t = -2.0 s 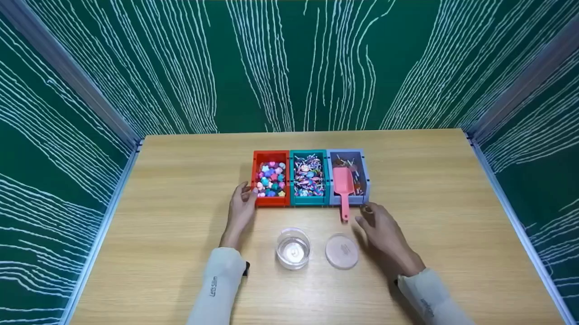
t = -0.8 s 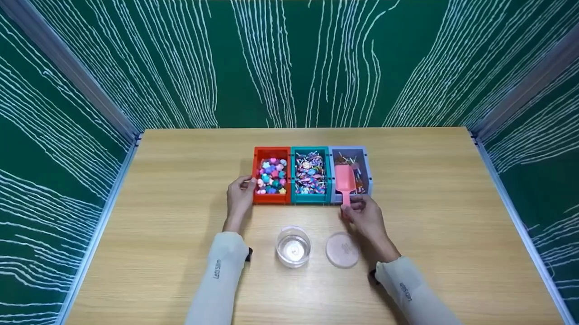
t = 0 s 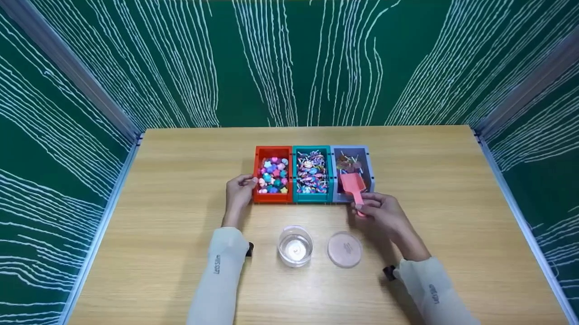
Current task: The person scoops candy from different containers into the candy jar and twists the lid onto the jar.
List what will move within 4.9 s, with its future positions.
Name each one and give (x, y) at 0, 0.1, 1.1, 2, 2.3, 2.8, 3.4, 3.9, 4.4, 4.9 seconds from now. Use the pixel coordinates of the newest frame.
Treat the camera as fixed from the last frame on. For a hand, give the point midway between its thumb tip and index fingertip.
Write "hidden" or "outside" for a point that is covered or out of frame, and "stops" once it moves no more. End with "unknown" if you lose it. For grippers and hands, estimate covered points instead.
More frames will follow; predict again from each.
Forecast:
pink plastic scoop: (354, 186) (355, 187) (352, 190) (349, 187) (349, 182) (351, 179) (350, 177) stops
right hand: (370, 198) (371, 197) (366, 190) (364, 193) (366, 190) (366, 186) stops

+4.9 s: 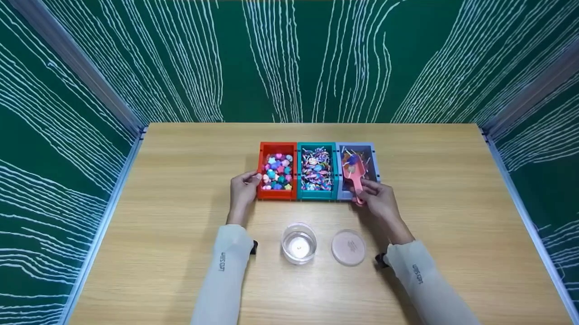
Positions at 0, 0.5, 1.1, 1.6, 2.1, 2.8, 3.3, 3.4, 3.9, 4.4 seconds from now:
pink plastic scoop: (355, 172) (358, 173) (360, 178) (360, 187) (353, 194) (341, 211) (334, 221) (333, 222) (328, 231) (327, 238)
scoopful of lollipops: (353, 162) (356, 165) (356, 170) (354, 178) (348, 186) (335, 202) (327, 213) (326, 214) (319, 222) (318, 229)
left hand: (270, 172) (271, 172) (270, 172) (270, 172) (270, 172) (273, 180) (302, 220) (306, 229) (314, 241) (318, 236)
right hand: (371, 184) (375, 185) (379, 192) (380, 202) (377, 210) (367, 228) (361, 239) (361, 240) (356, 249) (357, 254)

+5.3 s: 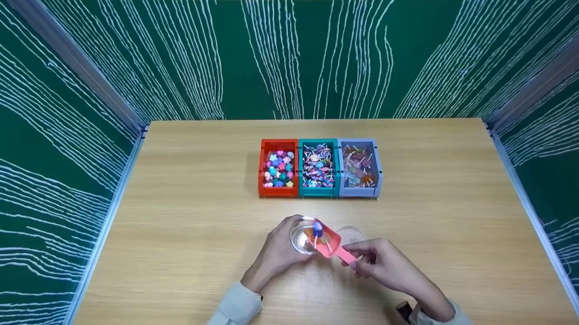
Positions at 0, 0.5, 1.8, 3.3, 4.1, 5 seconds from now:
pink plastic scoop: (328, 242) (326, 239) (327, 243) (362, 199) (367, 188) (362, 185)
scoopful of lollipops: (317, 234) (314, 234) (304, 240) stops
left hand: (320, 233) (320, 233) (320, 233) (273, 184) (274, 172) (273, 170)
right hand: (357, 256) (354, 253) (358, 247) (391, 215) (392, 205) (385, 198)

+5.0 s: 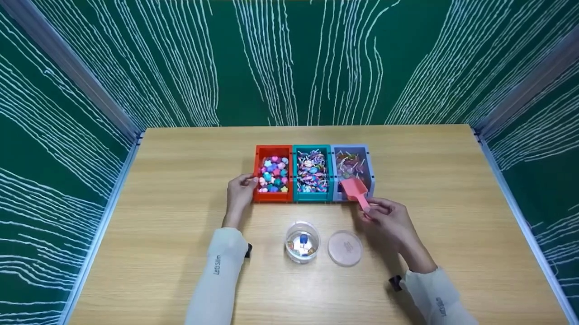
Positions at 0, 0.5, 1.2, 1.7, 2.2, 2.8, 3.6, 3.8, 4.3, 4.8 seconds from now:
pink plastic scoop: (355, 190) (353, 187) (351, 184) (348, 182) (347, 181) (349, 180) (347, 174) stops
right hand: (378, 202) (376, 193) (370, 190) (368, 192) (368, 191) (368, 185) stops

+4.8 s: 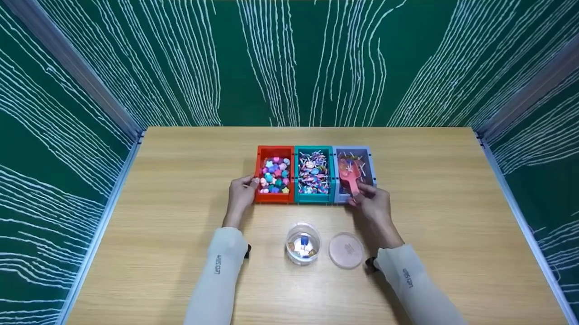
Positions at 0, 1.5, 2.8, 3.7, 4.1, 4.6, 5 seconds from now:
pink plastic scoop: (350, 173) (353, 174) (358, 186) (356, 198) (349, 206) (340, 220) (332, 229)
scoopful of lollipops: (348, 168) (350, 169) (355, 180) (354, 193) (347, 201) (336, 215) (328, 224)
left hand: (268, 175) (268, 174) (269, 176) (286, 205) (312, 235) (319, 239) (321, 238)
right hand: (368, 186) (374, 191) (383, 204) (385, 218) (381, 226) (374, 237) (368, 245)

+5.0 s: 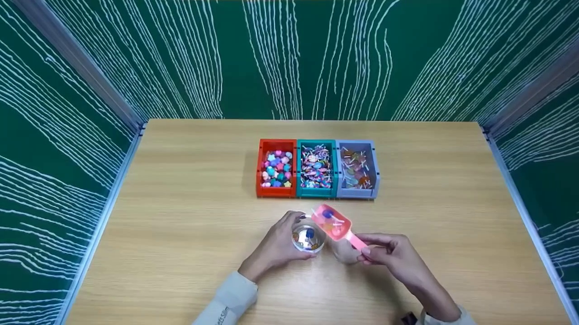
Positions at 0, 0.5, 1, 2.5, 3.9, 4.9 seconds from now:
pink plastic scoop: (334, 224) (328, 235) (326, 236) (355, 208) (362, 188) (357, 185)
scoopful of lollipops: (330, 218) (324, 230) (321, 232) (307, 237) stops
left hand: (323, 233) (322, 232) (323, 232) (314, 217) (272, 171) (271, 169)
right hand: (371, 240) (366, 248) (364, 247) (388, 227) (384, 206) (378, 191)

